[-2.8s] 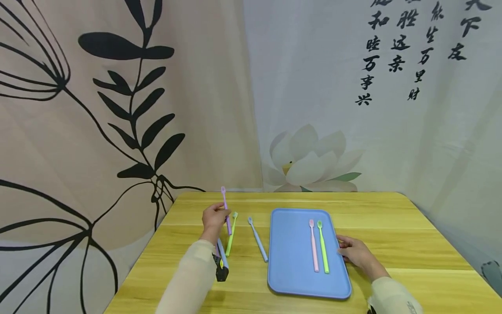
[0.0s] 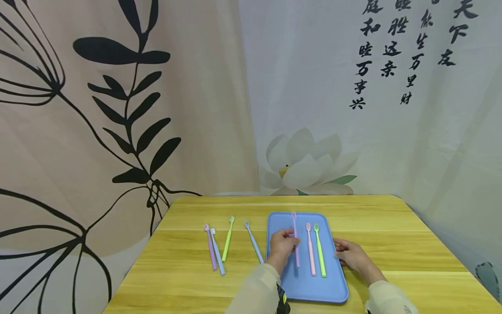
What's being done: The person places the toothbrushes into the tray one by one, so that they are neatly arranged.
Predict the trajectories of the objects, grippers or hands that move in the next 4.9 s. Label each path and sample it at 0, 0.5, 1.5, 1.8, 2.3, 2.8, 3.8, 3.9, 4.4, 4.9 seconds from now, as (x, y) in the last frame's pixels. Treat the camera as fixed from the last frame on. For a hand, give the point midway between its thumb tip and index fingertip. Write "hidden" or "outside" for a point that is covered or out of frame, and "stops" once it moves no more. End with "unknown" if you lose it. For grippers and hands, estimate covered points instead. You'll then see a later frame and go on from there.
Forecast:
purple toothbrush: (296, 240) (300, 243) (303, 249) stops
left hand: (293, 235) (296, 239) (298, 244) (298, 245) (297, 243) (296, 242) (275, 226) (271, 224) (249, 217) (225, 215)

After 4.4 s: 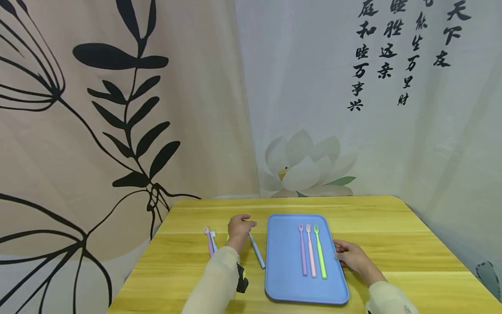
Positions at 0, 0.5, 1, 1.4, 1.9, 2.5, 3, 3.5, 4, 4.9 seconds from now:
purple toothbrush: (211, 248) (211, 248) (211, 248) (211, 248) (211, 248) (211, 248) (210, 251) (208, 251) (207, 250) (200, 237)
left hand: (249, 219) (224, 217) (202, 222) (197, 233) (200, 241) (203, 246) (203, 247) (204, 247) (202, 246) (195, 233)

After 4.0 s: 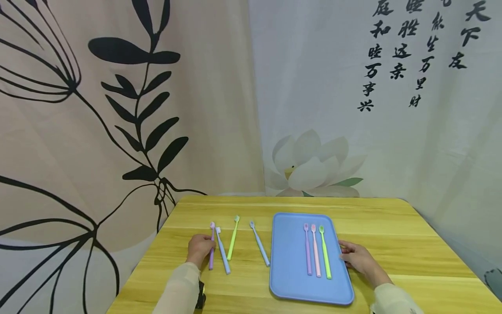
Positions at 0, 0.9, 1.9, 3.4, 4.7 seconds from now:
purple toothbrush: (213, 246) (206, 233) (221, 221) (265, 222) (294, 240)
left hand: (208, 242) (201, 228) (218, 217) (262, 219) (290, 235)

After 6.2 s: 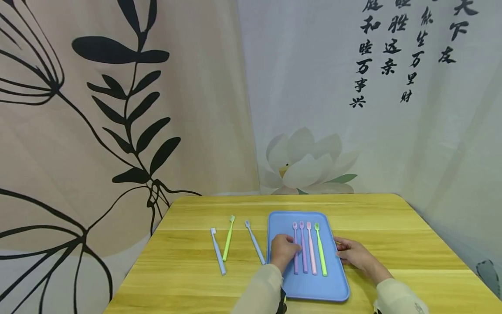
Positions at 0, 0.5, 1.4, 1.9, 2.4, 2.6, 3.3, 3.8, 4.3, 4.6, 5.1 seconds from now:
left hand: (292, 245) (291, 244) (281, 235) (256, 228) (227, 228) (217, 229) (209, 238) (210, 242) (209, 244) stops

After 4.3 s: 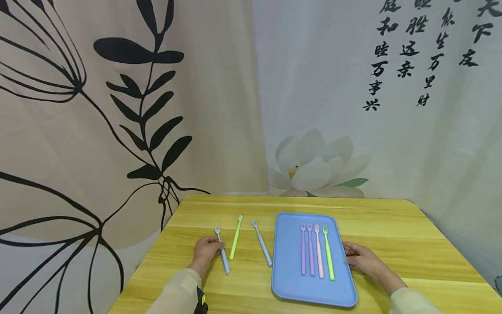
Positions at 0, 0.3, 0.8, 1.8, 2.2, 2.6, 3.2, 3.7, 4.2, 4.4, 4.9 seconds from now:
light blue toothbrush: (223, 251) (222, 251) (222, 251) (219, 243) (226, 237) (241, 235) (256, 231) (269, 230) (279, 234) (284, 236) (291, 242)
left hand: (216, 242) (217, 243) (217, 245) (216, 234) (223, 229) (238, 227) (253, 224) (266, 223) (276, 227) (281, 229) (288, 235)

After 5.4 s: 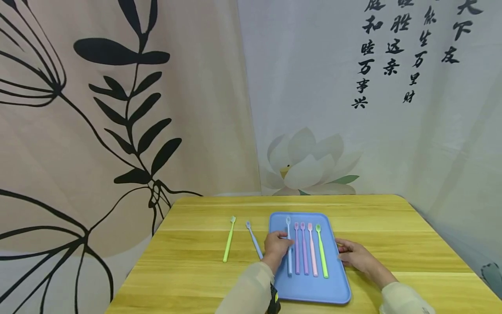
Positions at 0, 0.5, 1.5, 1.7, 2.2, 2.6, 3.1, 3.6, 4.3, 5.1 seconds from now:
left hand: (286, 238) (286, 240) (284, 242) (284, 239) (272, 226) (247, 214) (226, 216) (219, 225) (227, 232) (228, 235)

